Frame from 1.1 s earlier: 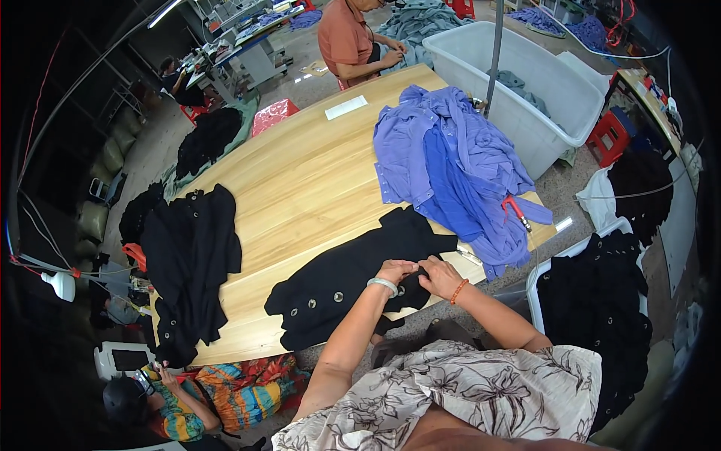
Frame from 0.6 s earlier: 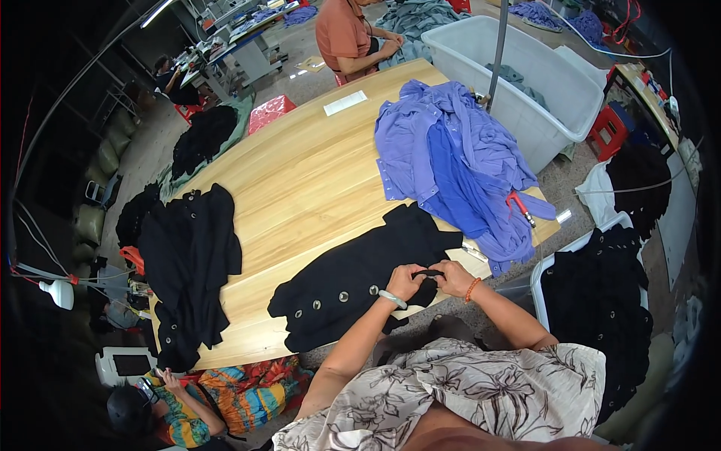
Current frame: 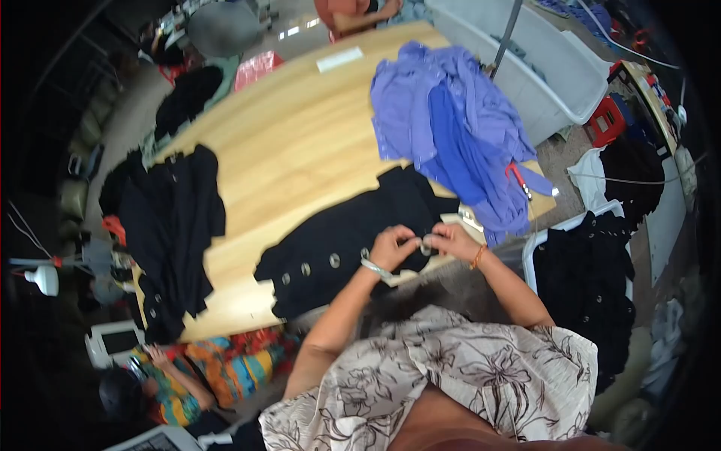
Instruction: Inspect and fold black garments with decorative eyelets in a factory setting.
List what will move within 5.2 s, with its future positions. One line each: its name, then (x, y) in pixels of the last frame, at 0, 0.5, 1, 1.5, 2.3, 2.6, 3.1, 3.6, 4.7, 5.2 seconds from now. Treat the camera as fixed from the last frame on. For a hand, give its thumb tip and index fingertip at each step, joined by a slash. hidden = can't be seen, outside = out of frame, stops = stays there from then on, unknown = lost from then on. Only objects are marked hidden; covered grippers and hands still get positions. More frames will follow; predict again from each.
black garment with metal eyelets: (349, 239) (348, 241) (344, 229) (505, 263) (610, 306) (585, 260) stops
black garment with metal eyelets: hidden hidden (265, 294) (387, 266) (399, 240) (367, 249) (358, 251) (342, 259) (329, 242) (342, 249)
left hand: (418, 243)/(411, 237) (299, 277)/(272, 278) (348, 301)/(349, 301) (425, 280)/(429, 250) (426, 286)/(439, 271) (391, 293)/(398, 275) (305, 297)/(287, 281) (285, 270)/(275, 246) (252, 248)/(249, 240) (288, 303)/(279, 292)
right hand: (429, 240)/(431, 244) (438, 219)/(443, 226) (396, 254)/(395, 195) (589, 258)/(619, 261) (661, 279)/(662, 293) (549, 243)/(555, 239) (431, 252)/(429, 229) (403, 254)/(384, 238) (384, 149)/(380, 145) (386, 251)/(377, 234)

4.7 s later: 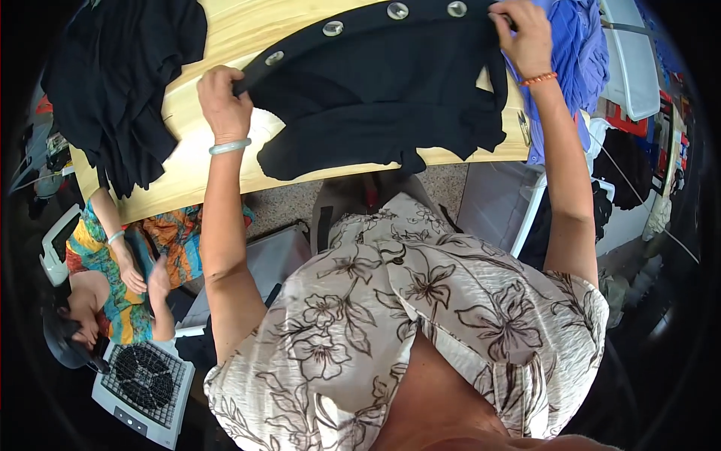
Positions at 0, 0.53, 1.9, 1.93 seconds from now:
left hand: (242, 89)/(241, 78) (276, 163)/(265, 148) (291, 120)/(286, 112) (292, 121)/(287, 112)
right hand: (496, 22)/(495, 15) (434, 127)/(431, 105) (429, 68)/(427, 53) (397, 82)/(392, 65)

